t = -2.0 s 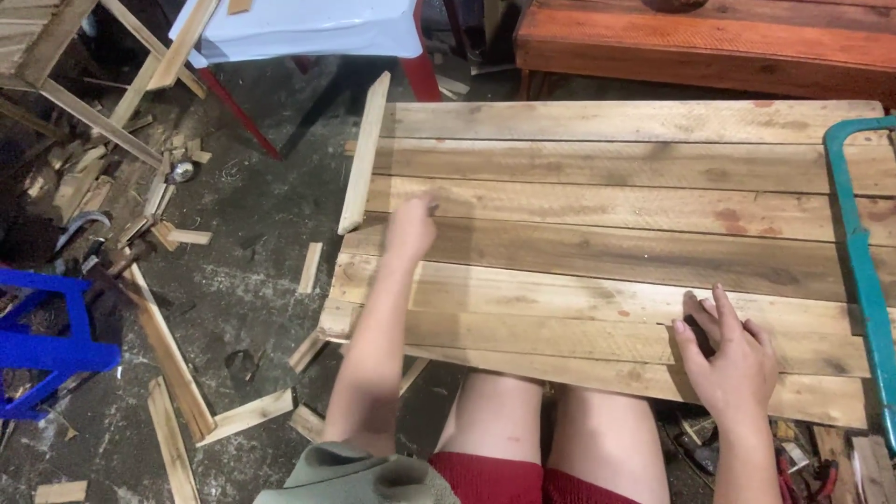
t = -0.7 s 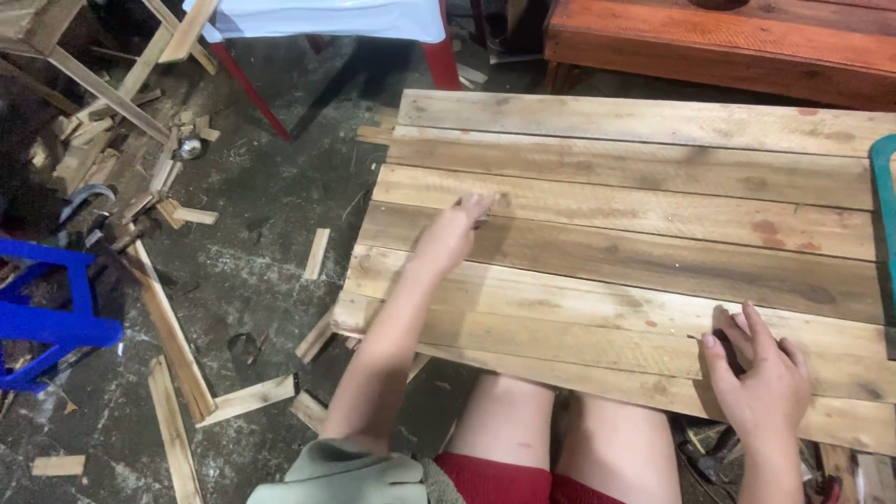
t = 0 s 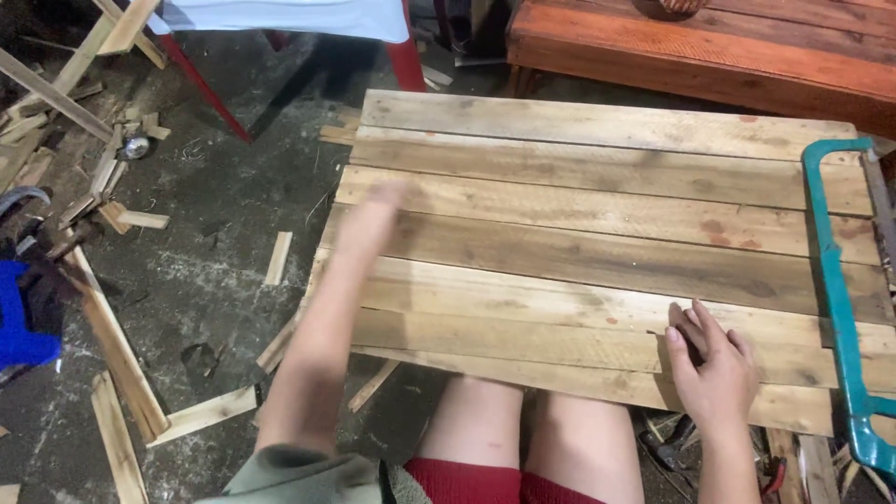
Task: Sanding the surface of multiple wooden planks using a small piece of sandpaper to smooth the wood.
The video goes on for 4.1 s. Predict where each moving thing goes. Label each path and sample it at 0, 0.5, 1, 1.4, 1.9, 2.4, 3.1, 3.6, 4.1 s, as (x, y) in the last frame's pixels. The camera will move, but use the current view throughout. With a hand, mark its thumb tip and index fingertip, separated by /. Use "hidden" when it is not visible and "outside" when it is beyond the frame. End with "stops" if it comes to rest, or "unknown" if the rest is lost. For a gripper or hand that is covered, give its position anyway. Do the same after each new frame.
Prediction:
small folded piece of sandpaper: (450, 212) (455, 204) (471, 205) (533, 209) (411, 193) (519, 206) (580, 244) (416, 194) (570, 215)
left hand: (402, 191)/(415, 194) (437, 233)/(469, 176) (465, 229)/(492, 174) (517, 232)/(547, 192) (417, 217)/(421, 168) (514, 232)/(523, 189) (566, 265)/(602, 223) (426, 207)/(429, 169) (575, 237)/(583, 210)
right hand: (674, 333)/(694, 303) (678, 330)/(694, 306) (677, 326)/(689, 310) (674, 329)/(682, 309) (669, 332)/(670, 315) (675, 331)/(675, 314) (665, 334)/(669, 315) stops

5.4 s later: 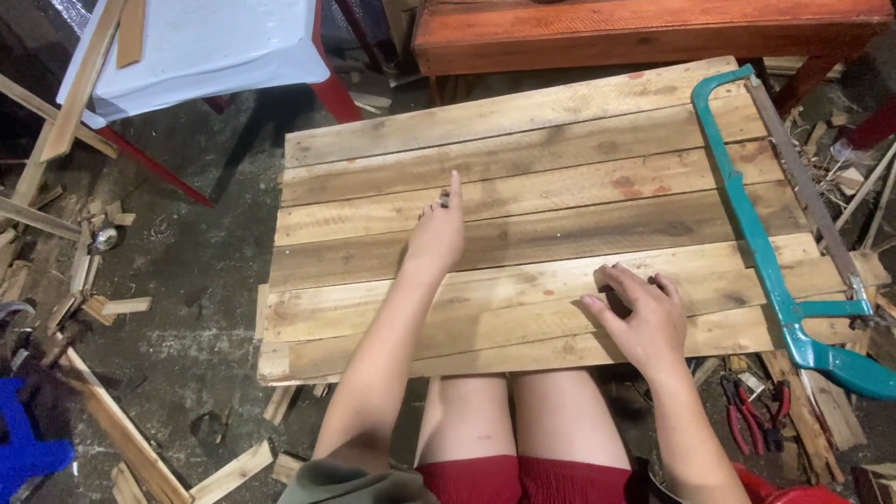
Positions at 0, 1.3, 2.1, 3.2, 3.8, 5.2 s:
small folded piece of sandpaper: (444, 199) (445, 224) (439, 218) (457, 211) (487, 201) (475, 215)
left hand: (457, 224)/(453, 175) (430, 251)/(437, 243) (418, 311)/(416, 284) (418, 361)/(393, 303) stops
right hand: (586, 299)/(602, 273) (446, 287)/(439, 244) (438, 246)/(431, 225) (428, 228)/(429, 218) (457, 233)/(457, 209) (491, 260)/(461, 212)

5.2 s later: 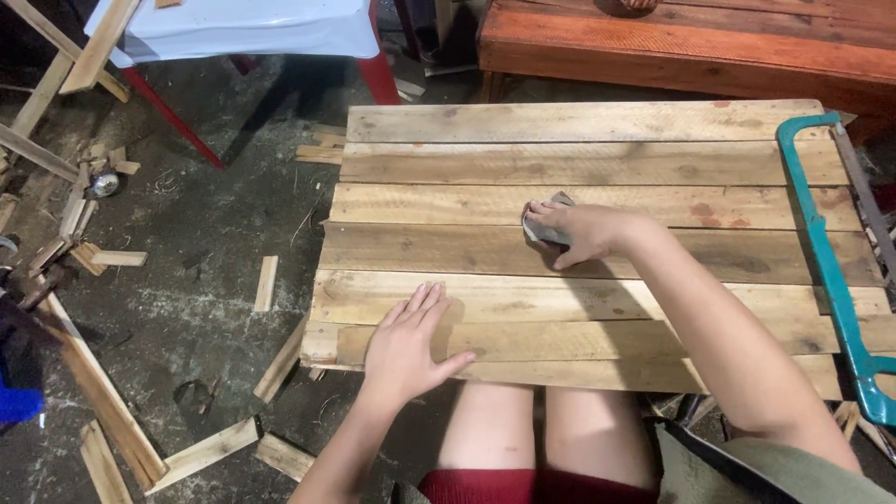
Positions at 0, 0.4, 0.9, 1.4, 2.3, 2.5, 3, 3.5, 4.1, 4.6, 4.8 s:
small folded piece of sandpaper: (546, 221) (547, 220) (540, 214) (525, 203) (541, 209) (452, 211) (583, 215) (492, 219) (504, 215) (617, 210) (540, 211)
right hand: (558, 270)/(529, 216) (539, 262)/(531, 223) (539, 242)/(538, 206) (526, 218)/(533, 212) (557, 220)/(544, 201) (472, 219)/(456, 207) (592, 225)/(580, 213) (489, 224)/(485, 220) (508, 232)/(495, 217) (621, 223)/(611, 209) (541, 230)/(527, 213)

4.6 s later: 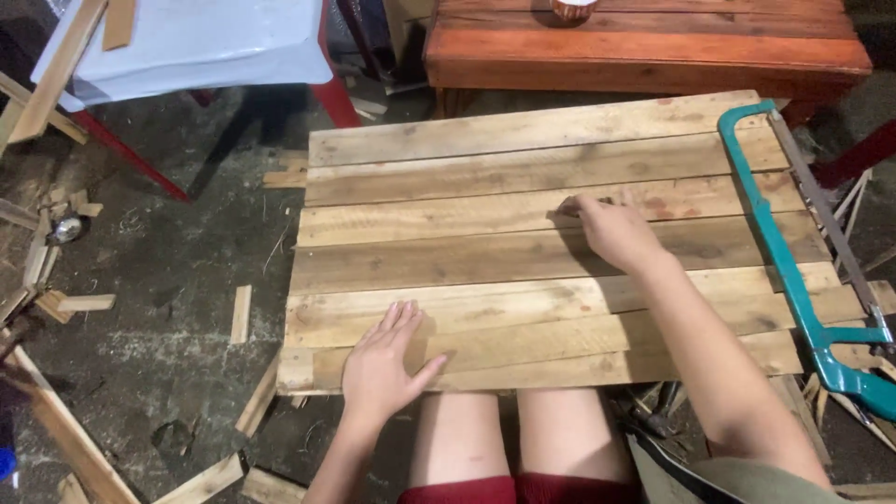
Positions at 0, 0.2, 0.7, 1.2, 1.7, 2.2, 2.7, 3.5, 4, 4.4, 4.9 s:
small folded piece of sandpaper: (577, 207) (504, 215) (565, 212) (415, 218) (552, 227) (344, 235) (399, 220) (348, 215) (409, 206) (301, 218) (499, 210)
right hand: (582, 220)/(571, 207) (507, 233)/(492, 217) (574, 222)/(571, 213) (423, 232)/(405, 221) (567, 236)/(553, 230) (337, 245)/(318, 239) (404, 233)/(373, 215) (360, 224)/(325, 207) (411, 217)/(391, 197) (309, 229)/(278, 211) (506, 216)/(494, 192)

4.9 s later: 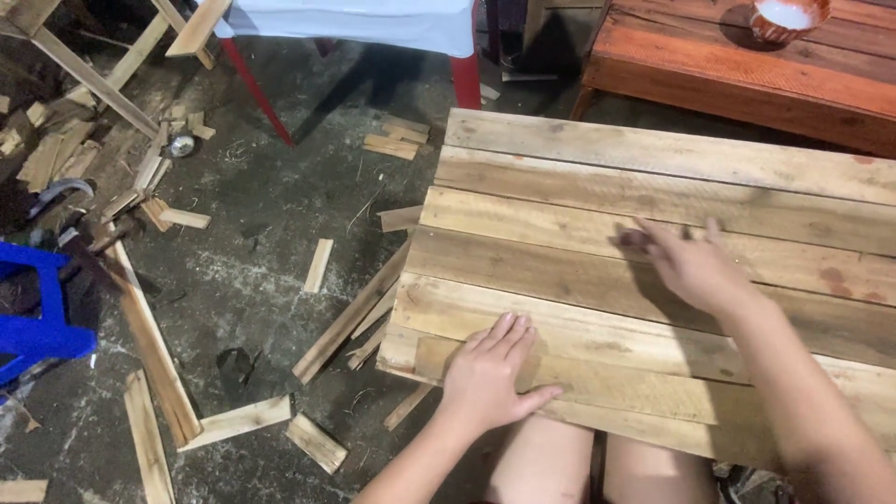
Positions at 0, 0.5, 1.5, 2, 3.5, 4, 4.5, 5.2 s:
small folded piece of sandpaper: (640, 239) (553, 215) (549, 197) (800, 228) (731, 214) (560, 194) (824, 237) (723, 228)
left hand: (560, 392)/(529, 328) (563, 392)/(528, 328) (550, 379)/(524, 329) (552, 375)/(528, 328) (548, 375)/(527, 333) (545, 371)/(528, 332) (545, 370)/(528, 332) (530, 368)/(517, 333)
right hand: (650, 248)/(637, 219) (558, 227)/(540, 196) (569, 222)/(542, 177) (794, 242)/(822, 197) (725, 237)/(718, 207) (566, 214)/(569, 187) (816, 241)/(792, 235) (724, 234)/(703, 222)

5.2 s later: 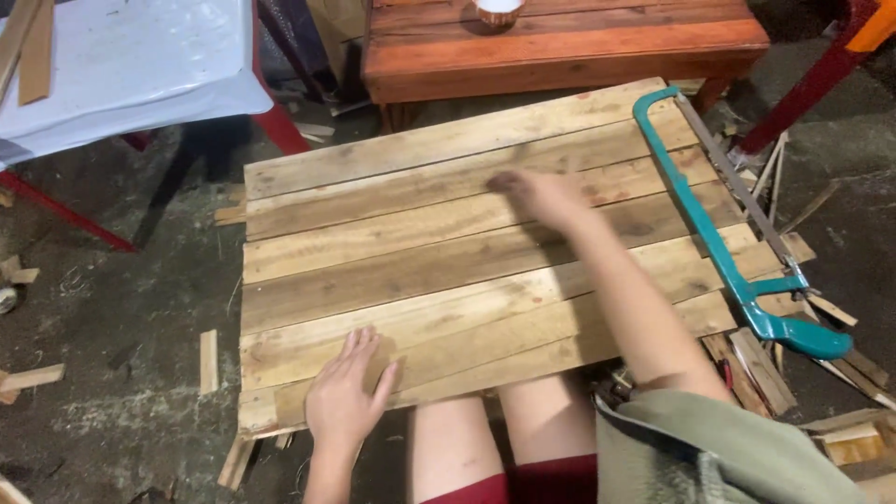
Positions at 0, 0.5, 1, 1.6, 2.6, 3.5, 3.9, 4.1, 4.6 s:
small folded piece of sandpaper: (507, 183) (516, 179) (576, 180) (614, 209) (558, 264) (591, 240) (413, 309) (474, 285) (456, 302)
left hand: (396, 365)/(379, 339) (390, 371)/(372, 342) (383, 372)/(368, 344) (383, 369)/(369, 342) (388, 363)/(373, 336) (413, 375)/(375, 333) stops
right hand: (507, 188)/(494, 184) (536, 182)/(513, 178) (587, 182)/(560, 184) (627, 223)/(610, 217) (593, 294)/(551, 281) (590, 246)/(568, 249) (417, 326)/(391, 312) (468, 319)/(439, 301) (470, 321)/(459, 296)

